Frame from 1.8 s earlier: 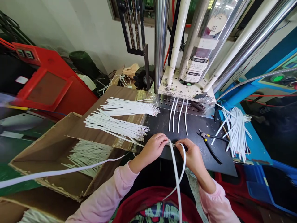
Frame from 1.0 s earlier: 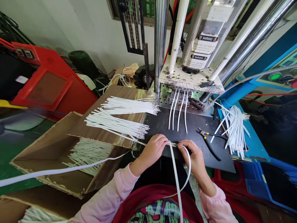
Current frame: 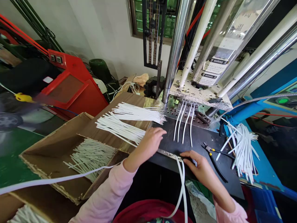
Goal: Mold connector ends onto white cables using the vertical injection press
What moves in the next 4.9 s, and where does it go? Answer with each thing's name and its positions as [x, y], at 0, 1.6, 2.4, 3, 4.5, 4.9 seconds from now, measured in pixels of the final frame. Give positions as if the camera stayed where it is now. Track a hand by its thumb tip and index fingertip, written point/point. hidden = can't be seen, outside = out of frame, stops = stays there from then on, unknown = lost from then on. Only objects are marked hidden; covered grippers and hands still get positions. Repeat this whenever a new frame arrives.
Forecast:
metal jig bar: [169, 155] [173, 156] [177, 157] [176, 154] [178, 139] [198, 130]
metal jig bar: hidden hidden hidden hidden [192, 116] [185, 151]
bunch of four white cables: [184, 122] [184, 122] [184, 122] [184, 122] [179, 153] [176, 170]
bunch of white cables: [182, 186] [176, 190] [177, 190] [178, 186] [167, 157] [187, 158]
left hand: [162, 136]/[168, 134] [159, 134]/[160, 131] [166, 153]/[168, 154] [167, 149]/[169, 152] [164, 141]/[169, 137] [184, 127]/[190, 124]
right hand: [184, 157]/[179, 155] [188, 162]/[184, 161] [191, 160]/[188, 160] [187, 157]/[185, 159] [209, 117]/[204, 121] [224, 137]/[212, 135]

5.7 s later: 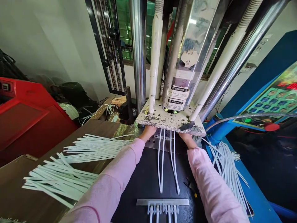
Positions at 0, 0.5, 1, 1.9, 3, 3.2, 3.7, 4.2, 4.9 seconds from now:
metal jig bar: [163, 202] [163, 202] [163, 202] [163, 202] [163, 202] [163, 202] [163, 203] [152, 210] [157, 222]
bunch of four white cables: [163, 216] [163, 216] [163, 216] [163, 216] [163, 216] [163, 216] outside outside outside
bunch of white cables: [168, 161] [165, 159] [163, 157] [163, 154] [161, 162] stops

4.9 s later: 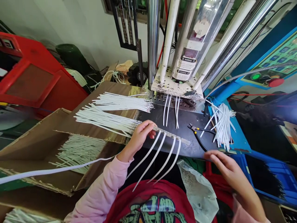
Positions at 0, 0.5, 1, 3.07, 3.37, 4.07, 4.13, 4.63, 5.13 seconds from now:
metal jig bar: [171, 135] [162, 133] [166, 128] [165, 134] [162, 132] [165, 133] [165, 133] [164, 136] [166, 137]
bunch of four white cables: [159, 158] [164, 155] [166, 157] hidden hidden hidden hidden hidden hidden
white cable: hidden hidden hidden [192, 158] [184, 164] [170, 167] [170, 167] [172, 167] [173, 164]
white cable: hidden hidden hidden hidden hidden [148, 145] [146, 148] [147, 158] [152, 162]
left hand: [155, 125]/[156, 128] [161, 139]/[161, 148] [178, 145]/[177, 159] [146, 95]/[148, 96] unknown
right hand: [208, 157]/[203, 156] [168, 138]/[171, 139] [175, 131]/[176, 133] [190, 131]/[188, 129] [175, 137]/[173, 136] [171, 136]/[169, 137] [171, 136]/[169, 137] [168, 138]/[165, 135] [175, 127]/[168, 124]

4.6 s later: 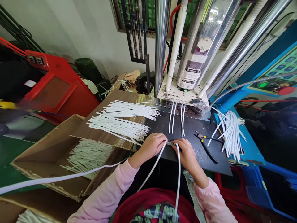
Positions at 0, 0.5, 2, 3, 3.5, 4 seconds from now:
white cable: [179, 177] [180, 174] [179, 178] [179, 171] [178, 159] [178, 162]
white cable: [154, 166] [159, 170] [161, 170] [160, 167] [163, 157] [162, 158]
white cable: hidden hidden hidden [156, 164] [159, 155] [157, 157]
white cable: hidden hidden [200, 181] [197, 173] [190, 159] [191, 164]
left hand: [166, 141]/[167, 143] [164, 136]/[168, 134] unknown
right hand: [174, 146]/[171, 143] [181, 135]/[174, 132] [181, 147]/[177, 147] [191, 106]/[189, 105] [184, 96]/[185, 93] unknown

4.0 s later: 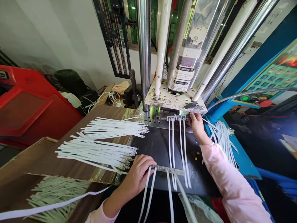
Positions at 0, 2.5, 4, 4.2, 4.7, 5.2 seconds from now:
metal jig bar: hidden [172, 170] [172, 170] [172, 170] [169, 170] [165, 173]
bunch of white cables: hidden [175, 198] [175, 198] [175, 198] [175, 205] [161, 199]
white cable: [170, 197] [171, 134] [170, 137] stops
white cable: [151, 193] [164, 135] stops
white cable: [145, 193] [161, 135] stops
white cable: [186, 198] [174, 135] stops
molded plastic runner scrap: hidden [173, 173] [173, 173] [173, 173] [169, 174] [212, 169]
left hand: [153, 168]/[157, 167] [164, 113]/[167, 110] [128, 179]/[139, 159] [129, 180]/[139, 159] [159, 174]/[160, 169] [148, 164]/[149, 164]

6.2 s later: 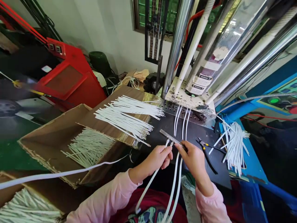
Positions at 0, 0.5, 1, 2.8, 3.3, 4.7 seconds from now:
metal jig bar: [173, 139] [175, 134] [167, 138] [164, 138] [170, 143] [170, 143]
bunch of white cables: [167, 178] [170, 174] [132, 75] hidden hidden hidden
white cable: hidden hidden hidden [151, 139] [155, 173] [158, 174]
left hand: [173, 144]/[171, 156] [185, 149]/[183, 164] [141, 75]/[148, 57] [149, 118]/[157, 116] [166, 137]/[168, 138] [160, 116]/[161, 117]
right hand: [176, 143]/[178, 146] [180, 137]/[181, 140] [171, 142]/[172, 141] [176, 144]/[172, 144] [177, 143]/[175, 137] [224, 120]/[224, 118]

